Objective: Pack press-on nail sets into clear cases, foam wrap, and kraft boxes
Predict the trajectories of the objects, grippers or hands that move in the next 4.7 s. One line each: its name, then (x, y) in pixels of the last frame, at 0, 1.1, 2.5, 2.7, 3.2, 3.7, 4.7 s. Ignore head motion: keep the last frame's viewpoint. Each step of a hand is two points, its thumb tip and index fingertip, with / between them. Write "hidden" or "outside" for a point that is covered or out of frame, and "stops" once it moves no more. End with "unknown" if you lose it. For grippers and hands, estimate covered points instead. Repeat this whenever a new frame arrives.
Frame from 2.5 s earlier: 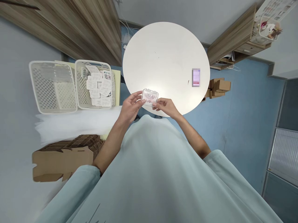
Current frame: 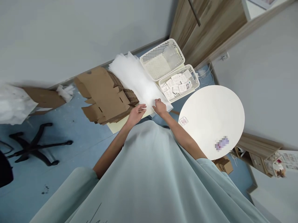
clear press-on nail case: (184, 121) (184, 121) hidden hidden hidden hidden (178, 118)
white foam wrap sheet: (138, 81) (138, 81) (166, 101) (182, 109) (198, 119) (197, 117) (200, 119)
left hand: (146, 110)/(147, 106) (154, 102)/(151, 100) (172, 103)/(170, 104) (190, 117)/(186, 113) (200, 126)/(198, 121) (191, 128)/(190, 121) (179, 123)/(184, 119)
right hand: (154, 106)/(155, 102) (155, 104)/(154, 105) (199, 107)/(192, 110) (216, 121)/(207, 122) (210, 141)/(205, 141) (197, 138)/(195, 139) (198, 140)/(197, 140)

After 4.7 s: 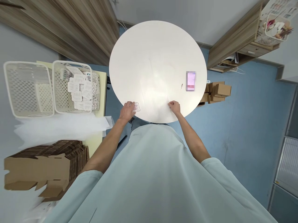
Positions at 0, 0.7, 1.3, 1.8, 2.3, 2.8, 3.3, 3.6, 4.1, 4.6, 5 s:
clear press-on nail case: (136, 107) (152, 106) (154, 110) (151, 111) hidden hidden hidden hidden hidden hidden hidden
white foam wrap sheet: (154, 84) (155, 83) (154, 81) (149, 81) (147, 84) (147, 84) (149, 85) (150, 85) (149, 86) (146, 87) (146, 87)
left hand: (134, 112)/(136, 104) (151, 112)/(152, 103) (153, 115)/(154, 106) (149, 109)/(150, 108) (148, 110)/(148, 110) (147, 110)/(147, 110) (157, 118)/(157, 110) (154, 119)/(156, 109) (153, 116)/(156, 109) (147, 104)/(148, 107) (146, 105)/(146, 105)
right hand: (168, 104)/(169, 104) (169, 103)/(169, 104) (167, 109)/(166, 111) (154, 113)/(154, 114) (153, 113)/(154, 114) (156, 110)/(158, 111) (156, 110)/(158, 112) (156, 109)/(158, 110) (160, 112)/(156, 107) (156, 104)/(155, 103) (155, 102)/(156, 102)

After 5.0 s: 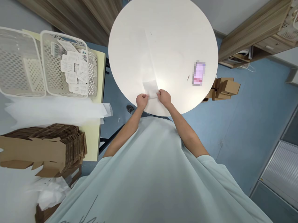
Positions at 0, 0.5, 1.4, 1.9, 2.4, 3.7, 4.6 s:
white foam wrap sheet: (149, 76) (149, 75) (153, 80) (153, 80) (153, 83) (151, 85) (150, 88)
left hand: (148, 95)/(147, 96) (150, 96)/(151, 88) (151, 99)/(150, 98) (151, 93)/(150, 86) (151, 103)/(154, 95) (149, 97)/(152, 92) (148, 99)/(147, 102)
right hand: (158, 93)/(158, 93) (157, 92)/(152, 90) (158, 98)/(157, 97) (159, 93)/(157, 88) (158, 104)/(154, 95) (155, 100)/(152, 92) (156, 95)/(156, 94)

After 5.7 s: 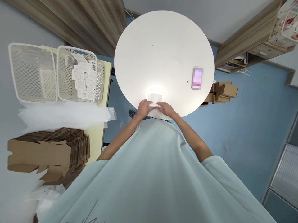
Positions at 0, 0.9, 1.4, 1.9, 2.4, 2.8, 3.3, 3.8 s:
white foam wrap sheet: (155, 101) (154, 102) (139, 98) stops
brown kraft folding box: (42, 157) (42, 157) (42, 157) (42, 157) (42, 157) (37, 160) (34, 164) (31, 166)
left hand: (154, 107)/(154, 103) (151, 102)/(147, 102) (136, 103)/(135, 100) (125, 115)/(124, 112) (76, 146)/(73, 143) (72, 157)/(71, 153) (64, 159)/(69, 153) (42, 173)/(50, 162)
right hand: (156, 106)/(156, 104) (158, 103)/(159, 104) (142, 100)/(144, 100) (143, 100)/(145, 101) (118, 110)/(122, 111) (87, 142)/(90, 141) (75, 160)/(68, 153) (86, 155)/(83, 151)

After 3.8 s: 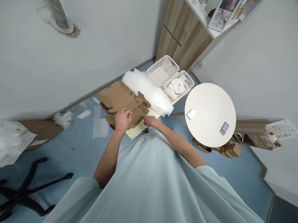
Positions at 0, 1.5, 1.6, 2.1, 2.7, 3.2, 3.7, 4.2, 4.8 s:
brown kraft folding box: (122, 103) (213, 121) (213, 122) (209, 123) (209, 122) (208, 123) (209, 122) stops
left hand: (130, 112)/(133, 110) (200, 126)/(203, 128) (198, 128)/(201, 129) (191, 127)/(193, 126) (192, 124)/(194, 126) (194, 122)/(195, 121) (194, 119)/(192, 118) (196, 122)/(195, 121) (195, 122)/(193, 121)
right hand: (145, 123)/(141, 119) (216, 133)/(214, 135) (214, 135)/(212, 136) (212, 130)/(213, 128) (201, 128)/(207, 123) (199, 133)/(206, 125) (199, 131)/(206, 124) (198, 131)/(205, 123) (204, 130)/(210, 125)

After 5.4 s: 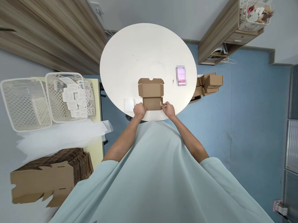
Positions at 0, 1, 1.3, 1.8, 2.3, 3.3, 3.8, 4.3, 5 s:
white foam wrap sheet: (129, 105) (129, 105) (130, 104) (133, 106) (150, 107) (153, 104) (154, 100) (154, 100) hidden
left hand: (144, 107)/(143, 107) (139, 105)/(136, 104) (133, 108)/(124, 106) (130, 109)/(126, 107) (147, 108)/(146, 104) (148, 102)/(148, 98) (144, 89)/(135, 82) (145, 90)/(137, 78) (145, 103)/(144, 95)
right hand: (162, 105)/(162, 106) (161, 103)/(163, 106) (166, 105)/(166, 108) (161, 102)/(160, 102) (152, 105)/(154, 104) (157, 101)/(159, 104) (160, 89)/(166, 85) (157, 85)/(165, 78) (163, 102)/(164, 97)

